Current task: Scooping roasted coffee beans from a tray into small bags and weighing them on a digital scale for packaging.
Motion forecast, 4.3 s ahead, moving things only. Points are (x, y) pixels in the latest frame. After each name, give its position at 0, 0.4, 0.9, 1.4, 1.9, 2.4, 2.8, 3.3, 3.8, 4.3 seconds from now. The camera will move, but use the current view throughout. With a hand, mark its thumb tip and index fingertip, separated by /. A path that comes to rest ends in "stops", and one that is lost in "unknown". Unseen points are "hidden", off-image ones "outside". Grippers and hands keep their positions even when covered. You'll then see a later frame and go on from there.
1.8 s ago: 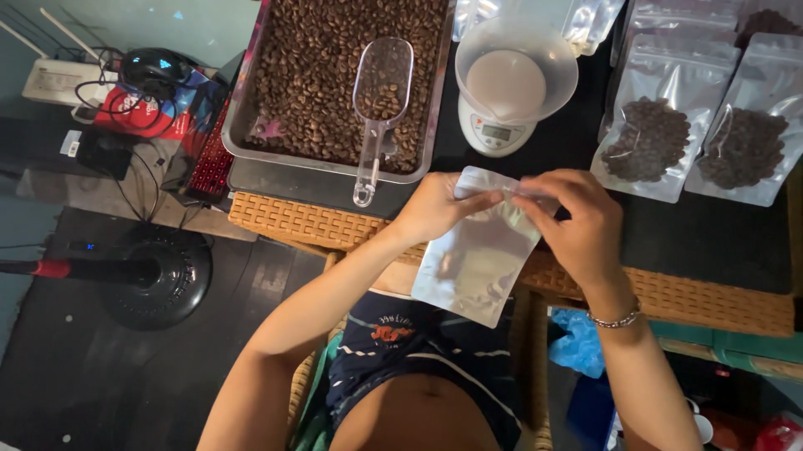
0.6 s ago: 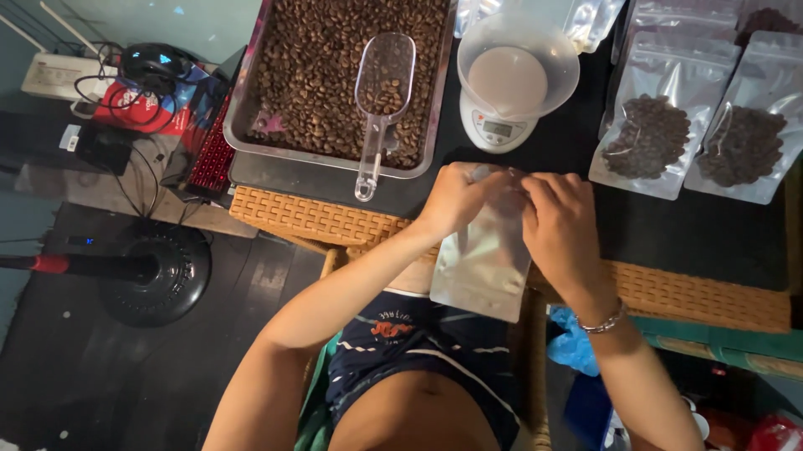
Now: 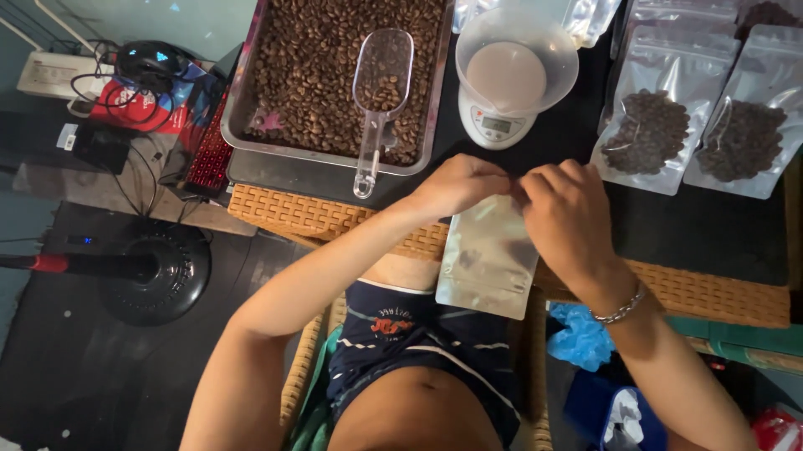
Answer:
empty silver zip pouch: (488, 248) (489, 248) (494, 232) (496, 231) (487, 234) (497, 225) (503, 229) (502, 230) (485, 223) (503, 217)
left hand: (521, 181)/(517, 174) (518, 184)/(512, 177) (525, 154)/(532, 160) (511, 189)/(520, 179) (516, 196)/(510, 189) (511, 192)/(491, 204) (510, 192)/(486, 204) (509, 213)/(513, 159) (526, 286)/(530, 180) (516, 282)/(546, 187)
right hand: (524, 196)/(526, 192) (531, 196)/(525, 197) (527, 183)/(532, 174) (525, 174)/(527, 187) (514, 130)/(511, 199) (531, 113)/(511, 169) (517, 110)/(508, 182) (550, 149)/(517, 190) (562, 230)/(533, 223) (523, 246)/(530, 222)

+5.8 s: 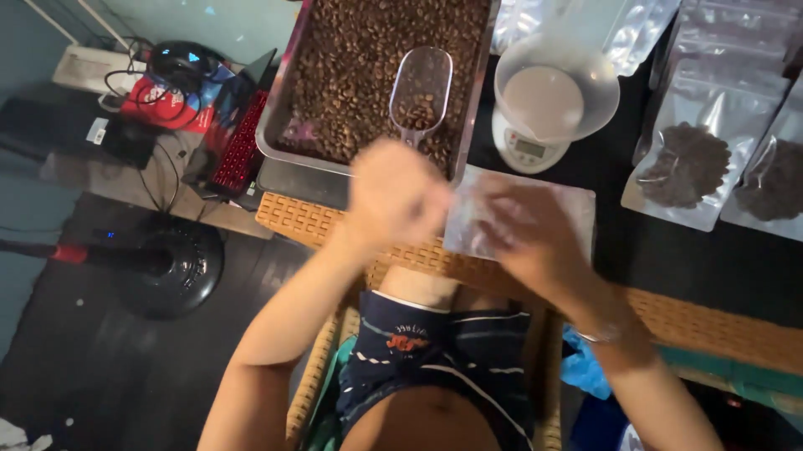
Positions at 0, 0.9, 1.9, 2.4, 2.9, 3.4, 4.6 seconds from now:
clear plastic scoop: (418, 110) (448, 104) (399, 139) (407, 78) (402, 68) (403, 70) (475, 75)
left hand: (444, 186)/(435, 201) (342, 63)/(346, 37) (289, 85)/(289, 61) (289, 83)/(287, 62) (279, 71)/(280, 64) (286, 63)/(266, 32) (397, 36)/(410, 33)
right hand: (482, 222)/(475, 197) (466, 136)/(477, 127) (404, 185)/(403, 178) (394, 128)/(393, 123) (382, 105)/(405, 74) (402, 110)/(399, 109) (571, 107)/(564, 100)

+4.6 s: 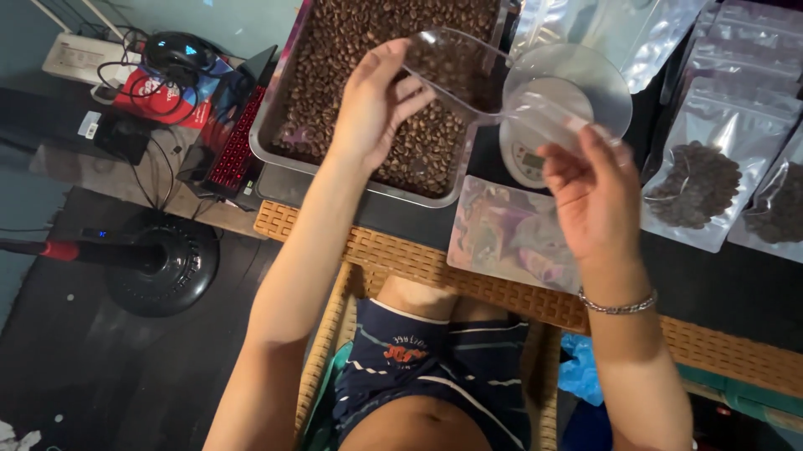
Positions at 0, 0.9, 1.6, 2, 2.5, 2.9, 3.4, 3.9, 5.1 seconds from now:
clear plastic scoop: (483, 93) (661, 96) (668, 106) (677, 109) (689, 111) (681, 112) (688, 107) (702, 119) (704, 116)
left hand: (405, 54)/(418, 50) (558, 71)/(555, 55) (552, 94)/(548, 78) stops
right hand: (584, 134)/(576, 126) (777, 95)/(744, 112) (785, 107)/(750, 134) outside/(764, 139) outside/(782, 141) outside/(775, 141) outside/(770, 144) outside outside/(801, 142)

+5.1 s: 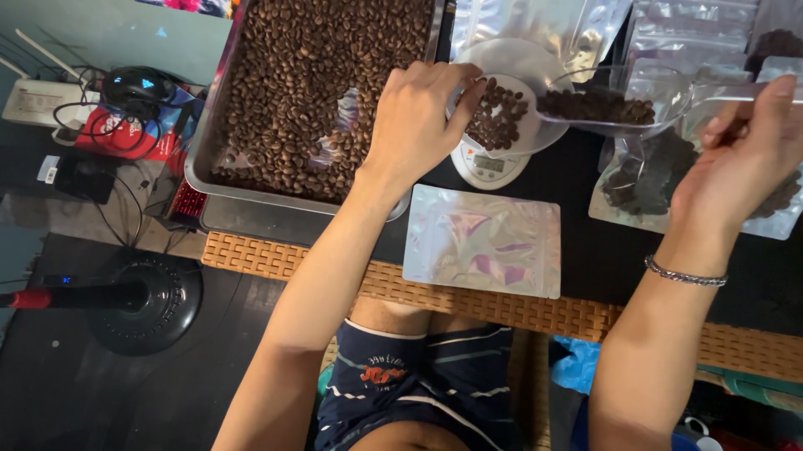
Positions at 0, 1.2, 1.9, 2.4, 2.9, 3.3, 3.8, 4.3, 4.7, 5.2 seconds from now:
clear plastic scoop: (646, 99) (602, 100) (621, 86) (626, 81) (621, 83) (602, 87) (632, 91) (648, 97) (624, 107) (632, 102)
right hand: (776, 97)/(746, 116) (728, 82)/(696, 114) (733, 88)/(739, 85) (742, 92)/(731, 99) (731, 92)/(724, 99) (717, 90)/(708, 100) (754, 90)/(733, 113) (773, 102)/(741, 123) (753, 96)/(746, 118) (760, 93)/(745, 116)

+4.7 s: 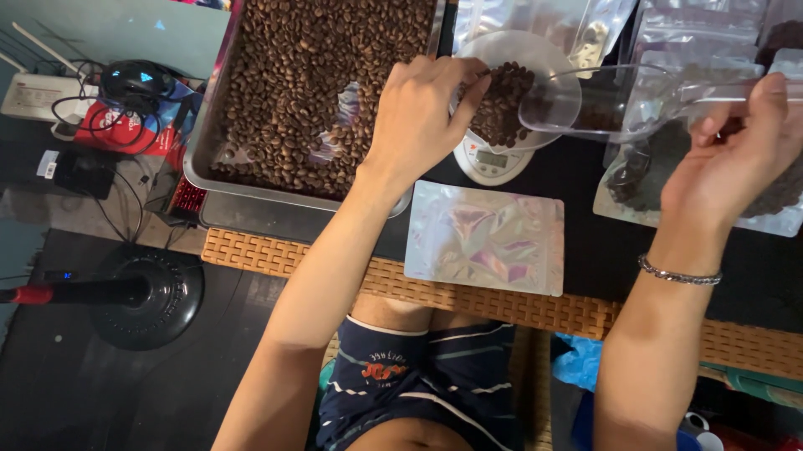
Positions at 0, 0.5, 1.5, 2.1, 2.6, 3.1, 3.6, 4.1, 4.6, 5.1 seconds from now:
clear plastic scoop: (631, 100) (640, 95) (642, 96) (652, 99) (610, 67) (527, 69) (394, 170) (352, 116) (365, 95) (407, 98)
left hand: (483, 83)/(478, 71) (482, 83)/(478, 72) (482, 84)/(478, 71) (481, 83)/(479, 71) (489, 73)/(493, 60) (443, 50)/(434, 14) (310, 49)/(311, 23) (306, 55)/(301, 36) (293, 84)/(294, 26) (302, 54)/(298, 28)
right hand: (766, 89)/(757, 111) (772, 86)/(756, 109) (771, 98)/(767, 100) (771, 125)/(785, 104) (721, 103)/(690, 93) (572, 143)/(599, 100) (408, 193)/(435, 182) (354, 155)/(374, 151) (382, 132)/(402, 122) (488, 145)/(489, 121)

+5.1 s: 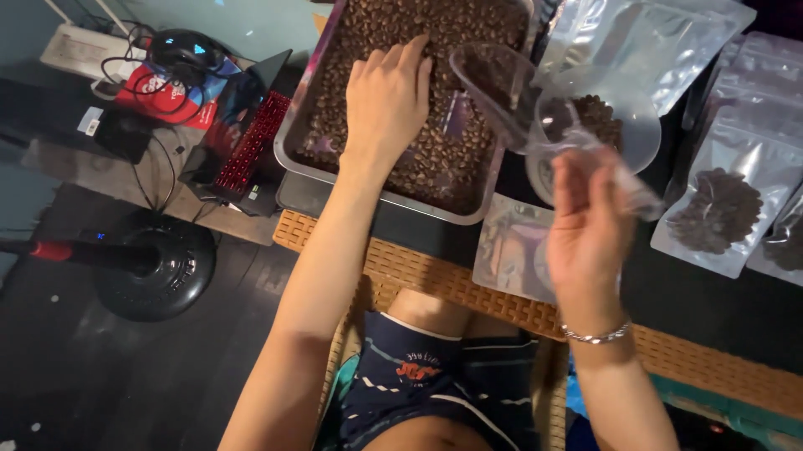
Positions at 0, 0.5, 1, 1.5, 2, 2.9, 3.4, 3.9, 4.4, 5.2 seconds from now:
clear plastic scoop: (524, 116) (687, 98) (733, 113) (729, 130) (738, 133) (735, 148) (718, 141) (713, 133) (716, 131) (568, 103)
left hand: (425, 60)/(424, 34) (453, 69)/(447, 47) (559, 65)/(564, 52) (557, 101)/(553, 87) (555, 100)/(550, 86) (556, 100)/(550, 86) (556, 101)/(549, 87) (557, 101)/(551, 88) (558, 101)/(551, 88) (533, 49)/(536, 43)
right hand: (605, 173)/(600, 150) (783, 151)/(776, 138) outside outside outside outside outside outside outside (579, 240)/(607, 160)

